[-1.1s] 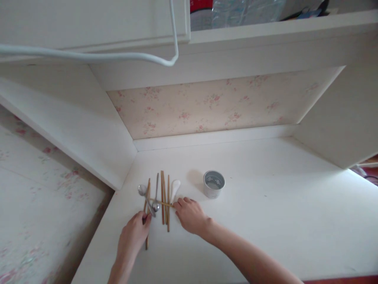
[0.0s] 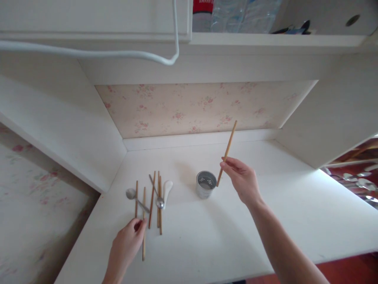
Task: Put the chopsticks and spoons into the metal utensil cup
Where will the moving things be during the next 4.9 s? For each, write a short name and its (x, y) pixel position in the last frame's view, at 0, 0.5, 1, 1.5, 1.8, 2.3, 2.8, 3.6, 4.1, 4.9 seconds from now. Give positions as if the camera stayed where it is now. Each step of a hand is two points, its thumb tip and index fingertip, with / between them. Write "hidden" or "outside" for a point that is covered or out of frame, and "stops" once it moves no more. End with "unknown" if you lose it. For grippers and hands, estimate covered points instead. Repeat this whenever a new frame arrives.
metal utensil cup: (206, 185) (206, 185) (206, 185) (206, 185) (206, 185) (206, 184) (205, 187) (201, 192) stops
wooden chopstick: (227, 153) (213, 168) (211, 168) (206, 174) stops
wooden chopstick: (144, 223) (141, 226) (147, 219) (151, 197) (159, 196) (163, 208) (167, 197) (196, 165) (202, 173) (202, 174)
left hand: (145, 220)/(144, 227) (145, 221)/(142, 220) (149, 215)/(149, 210) (152, 197)/(152, 194) (156, 193)/(157, 190) (151, 196)/(154, 195) (166, 208)/(171, 203) (200, 168)/(198, 168) (204, 175)/(204, 176) (203, 178)/(203, 175)
right hand: (222, 163)/(221, 159) (210, 172)/(209, 174) (209, 172)/(206, 171) (220, 178)/(216, 172) (217, 190)/(218, 178) (204, 196)/(209, 180) (203, 199)/(208, 184) (203, 207)/(206, 189) stops

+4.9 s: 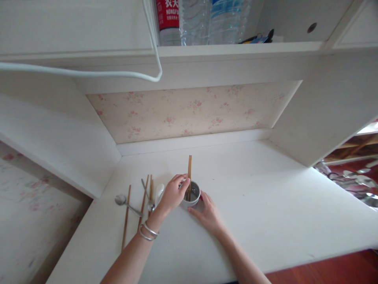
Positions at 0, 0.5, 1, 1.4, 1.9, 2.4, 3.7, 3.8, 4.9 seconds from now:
wooden chopstick: (126, 217) (126, 217) (126, 217) (125, 215) (118, 219) (187, 164) (243, 164) (238, 165) (204, 176)
left hand: (189, 180)/(190, 178) (196, 205)/(187, 185) (194, 205)/(185, 187) (194, 210)/(185, 188) stops
right hand: (191, 209)/(195, 191) (193, 209)/(195, 191) (131, 219)/(131, 221) (118, 237)/(119, 227) (119, 226)/(108, 231) (184, 163)/(181, 162) (266, 170)/(242, 161) (264, 180)/(236, 163) (195, 180)/(194, 179)

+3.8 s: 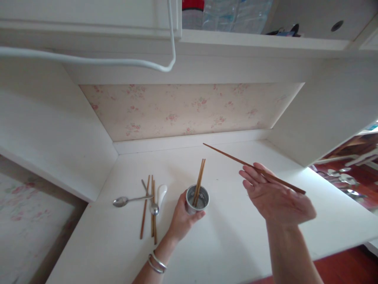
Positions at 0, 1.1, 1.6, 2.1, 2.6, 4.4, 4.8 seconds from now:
wooden chopstick: (254, 167) (213, 177) (202, 181) (203, 180) (201, 181) hidden hidden
wooden chopstick: (155, 212) (155, 212) (155, 212) (155, 212) (155, 212) hidden (161, 187)
right hand: (291, 185)/(254, 165) (204, 181)/(202, 181) (202, 174)/(196, 174) (202, 174)/(195, 173) (201, 180)/(198, 173) (196, 215)/(202, 190) (196, 215)/(202, 189)

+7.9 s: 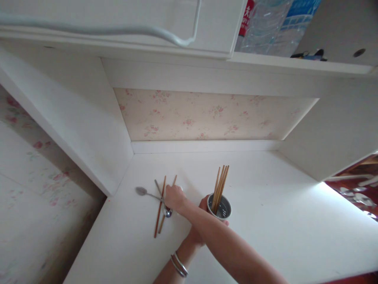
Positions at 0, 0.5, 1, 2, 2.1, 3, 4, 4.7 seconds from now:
wooden chopstick: hidden (174, 179) (234, 169) (226, 192) (225, 191) hidden hidden hidden
wooden chopstick: (160, 207) (160, 207) (160, 207) (160, 207) (160, 207) (167, 196) (179, 172) (223, 187)
left hand: (226, 225)/(212, 196) (222, 217)/(213, 196) (232, 225)/(220, 198) (232, 224)/(219, 196) (232, 224)/(220, 196) (170, 195)/(168, 197) (180, 169)/(176, 169) (222, 185)/(219, 186)

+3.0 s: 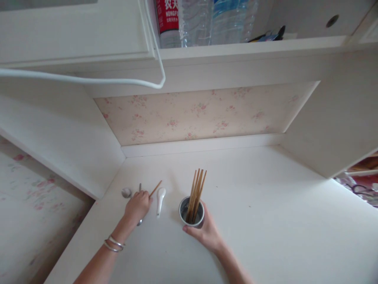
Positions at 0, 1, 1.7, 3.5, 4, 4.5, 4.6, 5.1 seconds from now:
wooden chopstick: (147, 199) (150, 175) (191, 190) (184, 191) stops
oval metal spoon: (130, 195) (130, 195) (130, 195) (130, 195) (127, 197) (151, 193) (191, 192) (201, 202)
left hand: (150, 198)/(149, 200) (150, 172)/(150, 172) (191, 187)/(191, 188) (194, 235)/(191, 203) (197, 235)/(191, 201) (191, 228)/(192, 207) (193, 232)/(188, 203) (197, 234)/(189, 201)

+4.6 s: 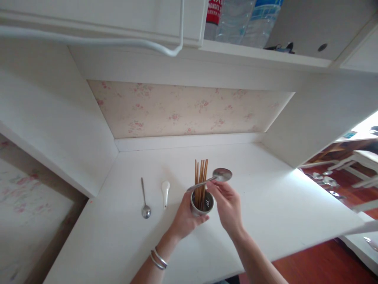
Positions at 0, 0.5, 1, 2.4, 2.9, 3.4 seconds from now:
oval metal spoon: (211, 180) (210, 191) (208, 193) stops
round metal spoon: (145, 200) (145, 200) (145, 200) (156, 173) (194, 187) (193, 187)
left hand: (209, 216)/(200, 192) (210, 218)/(199, 190) (213, 217)/(201, 191) (160, 174)/(158, 173) (198, 185)/(196, 188) (205, 201)/(199, 184)
right hand: (207, 184)/(206, 184) (211, 193)/(215, 194) (207, 218)/(205, 189) (204, 216)/(203, 189) stops

